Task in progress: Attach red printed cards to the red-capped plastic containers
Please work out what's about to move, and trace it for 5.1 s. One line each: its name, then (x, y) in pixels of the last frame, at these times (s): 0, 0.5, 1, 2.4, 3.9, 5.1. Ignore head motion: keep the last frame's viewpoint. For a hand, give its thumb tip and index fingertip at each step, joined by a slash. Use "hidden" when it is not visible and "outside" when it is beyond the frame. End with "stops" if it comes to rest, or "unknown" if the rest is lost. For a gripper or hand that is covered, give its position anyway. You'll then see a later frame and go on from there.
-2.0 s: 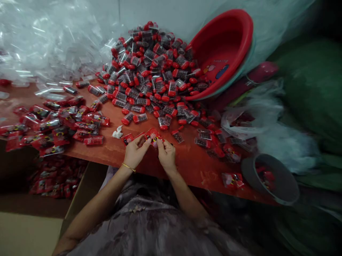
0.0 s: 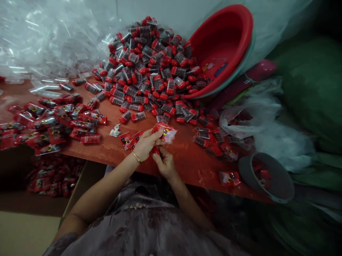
red printed card sleeve: (166, 133) (168, 137) (152, 134) (148, 148) (143, 142) (70, 127)
red-capped plastic container: (157, 151) (161, 148) (166, 146) (162, 164) (155, 151) (69, 130)
left hand: (168, 130)/(164, 136) (168, 136)/(168, 139) (155, 131)/(150, 137) (152, 144)/(151, 147) (156, 145)/(157, 146) (135, 140)/(134, 134)

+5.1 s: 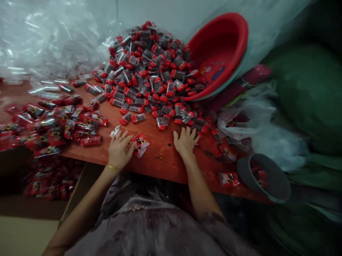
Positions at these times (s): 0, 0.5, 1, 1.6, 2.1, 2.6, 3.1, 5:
red printed card sleeve: (142, 146) (142, 144) (145, 137) (147, 139) (154, 146) (148, 146) (148, 147) hidden
red-capped plastic container: hidden hidden (178, 146) (178, 146) (176, 145) (181, 147) (158, 164) hidden
left hand: (135, 142)/(133, 136) (146, 144)/(143, 137) (144, 142)/(146, 137) (154, 142)/(149, 142) (153, 142)/(146, 145) (148, 141)/(144, 145) (149, 144)/(146, 144) unknown
right hand: (174, 132)/(181, 128) (159, 147)/(159, 141) (147, 140)/(148, 140) (153, 139)/(150, 148) (172, 145)/(182, 146) (181, 151)/(181, 145) (160, 163)/(155, 163) unknown

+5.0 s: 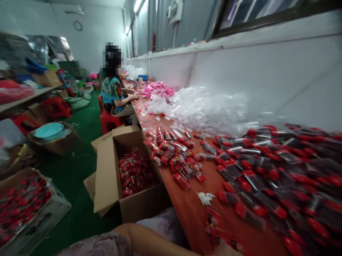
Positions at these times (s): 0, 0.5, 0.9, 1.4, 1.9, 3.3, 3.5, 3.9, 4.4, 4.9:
red printed card sleeve: hidden hidden outside outside (250, 250) outside (212, 201) hidden hidden hidden
red-capped plastic container: hidden hidden hidden outside outside outside (218, 209) hidden hidden hidden

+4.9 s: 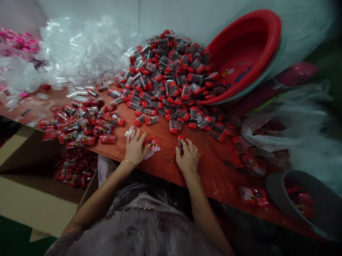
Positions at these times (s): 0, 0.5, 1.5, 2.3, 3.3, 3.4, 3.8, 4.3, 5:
red-capped plastic container: (182, 144) (181, 144) (182, 145) (183, 142) (178, 157) (173, 161) (171, 162) (169, 161) (163, 155)
red printed card sleeve: (153, 146) (153, 146) (155, 145) (160, 145) (158, 146) (158, 147) (155, 149) (159, 152) (155, 145)
left hand: (148, 144)/(145, 135) (131, 134)/(129, 133) (155, 141)/(157, 141) (165, 148)/(162, 147) (161, 143)/(158, 148) (161, 144)/(158, 149) (159, 144)/(158, 147) (159, 145)/(158, 150) (165, 147)/(163, 145)
right hand: (177, 147)/(180, 140) (177, 147)/(180, 140) (179, 147)/(182, 140) (166, 147)/(161, 151) (183, 165)/(178, 154) (180, 170)/(174, 159) (175, 170)/(170, 162) (172, 171)/(167, 162) (165, 163)/(163, 153)

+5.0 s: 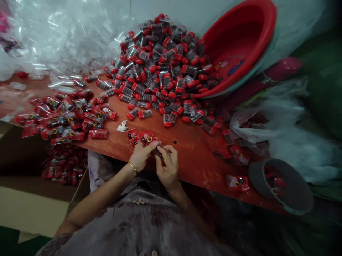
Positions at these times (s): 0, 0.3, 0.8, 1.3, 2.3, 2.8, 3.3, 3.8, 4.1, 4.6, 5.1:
red-capped plastic container: (157, 149) (158, 149) (157, 147) (130, 131) (76, 145) stops
red printed card sleeve: (149, 139) (150, 139) (151, 140) (127, 128) (79, 142) stops
red printed card sleeve: hidden hidden hidden (147, 140) (147, 140) (149, 138) (152, 134) (152, 140) (155, 142) (150, 142) (150, 142)
wide red-capped plastic container: (169, 120) (169, 120) (169, 120) (169, 120) (169, 120) (169, 120) (169, 120) (179, 143) (173, 148) (172, 159) (163, 159)
left hand: (159, 141)/(157, 139) (159, 144)/(158, 140) (161, 147)/(165, 150) (134, 128)/(138, 133) (133, 129)/(131, 125) (148, 138)/(149, 135) unknown
right hand: (159, 157)/(157, 146) (163, 152)/(159, 150) (159, 152)/(158, 153) (153, 136)/(155, 133) (168, 146)/(171, 138) (170, 146)/(173, 138) (158, 140)/(154, 145) (180, 142)/(170, 136) (179, 151)/(173, 142) (171, 163)/(172, 153) (164, 164)/(164, 155)

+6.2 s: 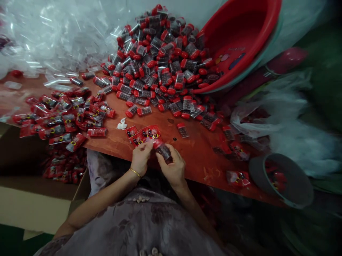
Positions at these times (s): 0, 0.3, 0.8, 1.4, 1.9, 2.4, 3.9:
red printed card sleeve: (153, 136) (153, 136) (150, 134) (145, 134) (139, 129) (144, 134) hidden
wide red-capped plastic container: (163, 151) (164, 150) (159, 146) (151, 143) (146, 139) (144, 141) hidden
red-capped plastic container: (183, 131) (183, 131) (183, 131) (183, 131) (183, 131) (183, 131) (175, 136)
left hand: (156, 142)/(154, 144) (159, 143)/(155, 145) (158, 140)/(157, 141) (148, 135)/(152, 140) (149, 134)/(151, 135) (150, 137)/(157, 142) (150, 136)/(150, 133)
right hand: (159, 153)/(162, 145) (159, 152)/(164, 145) (155, 149)/(158, 142) (149, 147)/(153, 138) (151, 147)/(150, 144) (146, 145)/(148, 152) (172, 139)/(177, 131)

